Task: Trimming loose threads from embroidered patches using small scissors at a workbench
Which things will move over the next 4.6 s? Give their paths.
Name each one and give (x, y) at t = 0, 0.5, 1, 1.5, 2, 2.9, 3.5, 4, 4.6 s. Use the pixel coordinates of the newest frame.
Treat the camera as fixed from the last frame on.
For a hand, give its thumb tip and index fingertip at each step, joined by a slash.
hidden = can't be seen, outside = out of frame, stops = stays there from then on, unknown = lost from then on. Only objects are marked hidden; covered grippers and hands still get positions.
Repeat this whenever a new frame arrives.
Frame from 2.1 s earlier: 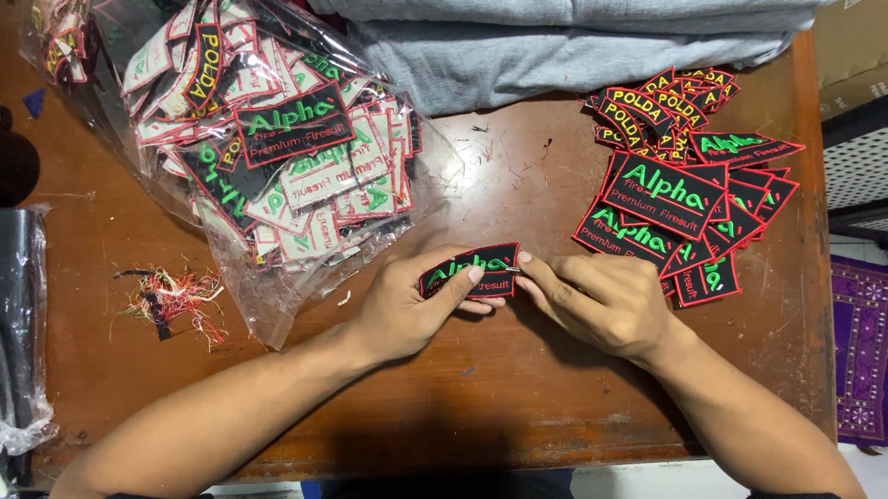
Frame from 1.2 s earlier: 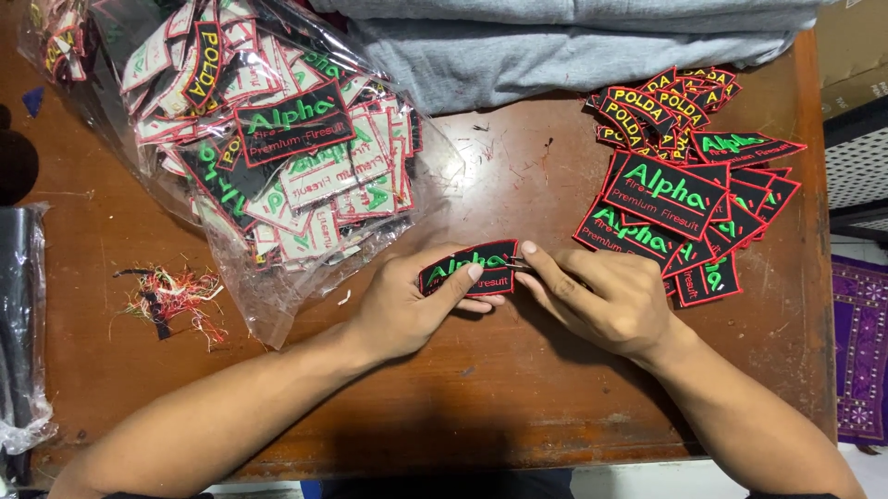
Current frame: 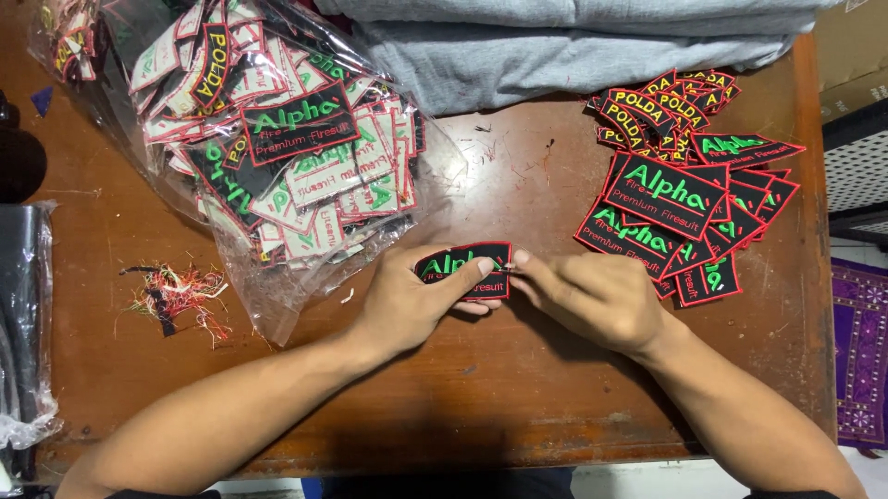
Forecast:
small thread snips: (519, 270) (526, 269) (520, 279) (522, 273) (521, 277) (519, 283) (513, 309) (521, 276) (519, 279)
right hand: (530, 275)/(523, 263) (524, 277)/(518, 253) (529, 282)/(520, 267) (527, 278)/(517, 254) (522, 276)/(524, 291) (527, 284)/(518, 276) (523, 300)/(518, 297) (532, 283)/(521, 262) (532, 285)/(520, 265)

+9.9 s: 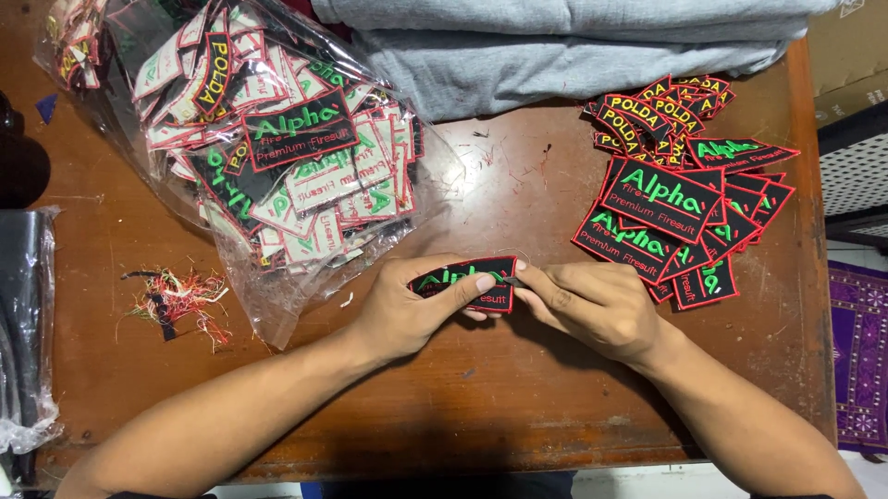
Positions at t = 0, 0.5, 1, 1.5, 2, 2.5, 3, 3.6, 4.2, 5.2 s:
black embroidered Alpha patch: (465, 284) (463, 277) (465, 280) (465, 284) (466, 284) (465, 277) (466, 266) (466, 267) (460, 262) (475, 262)
small thread snips: (519, 283) (519, 281) (519, 286) (519, 288) (519, 288) (531, 278) (527, 297) (517, 310) (539, 253) (525, 276)
left hand: (490, 282)/(499, 275) (486, 277)/(495, 275) (490, 282)/(498, 280) (491, 284)/(499, 286) (490, 284)/(500, 289) (490, 279)/(499, 281) (482, 269)/(494, 262) (478, 271)/(495, 267) (470, 270)/(476, 252) (483, 265)/(485, 261)
right hand: (527, 287)/(515, 272) (529, 286)/(518, 269) (529, 288)/(517, 274) (530, 294)/(517, 278) (531, 295)/(517, 281) (533, 282)/(520, 266) (523, 299)/(518, 277) (512, 309)/(505, 290) (538, 257)/(531, 241) (527, 278)/(523, 260)

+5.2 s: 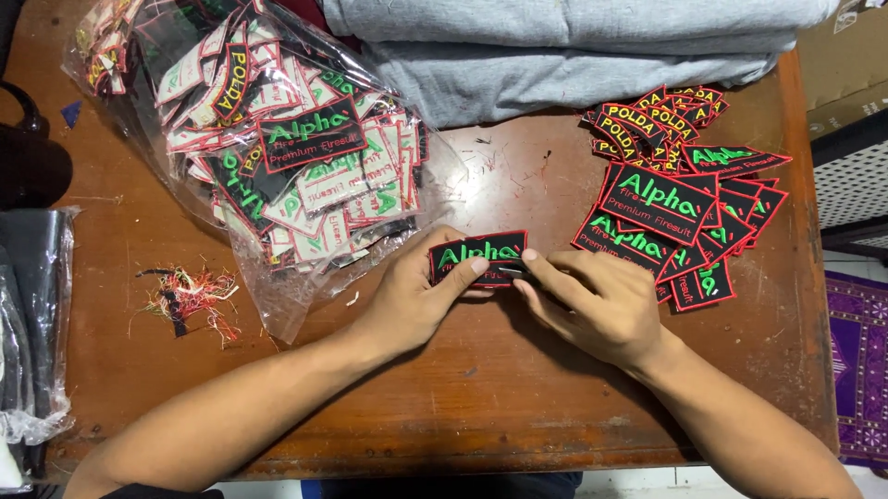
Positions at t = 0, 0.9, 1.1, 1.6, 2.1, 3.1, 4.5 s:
small thread snips: (526, 273) (507, 321) (532, 271) (527, 259) (510, 285) (517, 269) (531, 278)
left hand: (485, 262)/(487, 258) (470, 254)/(473, 266) (473, 248)/(483, 252) (475, 249)/(482, 244) (466, 241)/(473, 235) (472, 259)/(465, 228) (481, 261)/(482, 251)
right hand: (527, 275)/(523, 257) (510, 321)/(502, 301) (529, 281)/(530, 255) (530, 264)/(528, 245) (517, 282)/(504, 262) (522, 280)/(515, 256) (517, 281)/(528, 264)

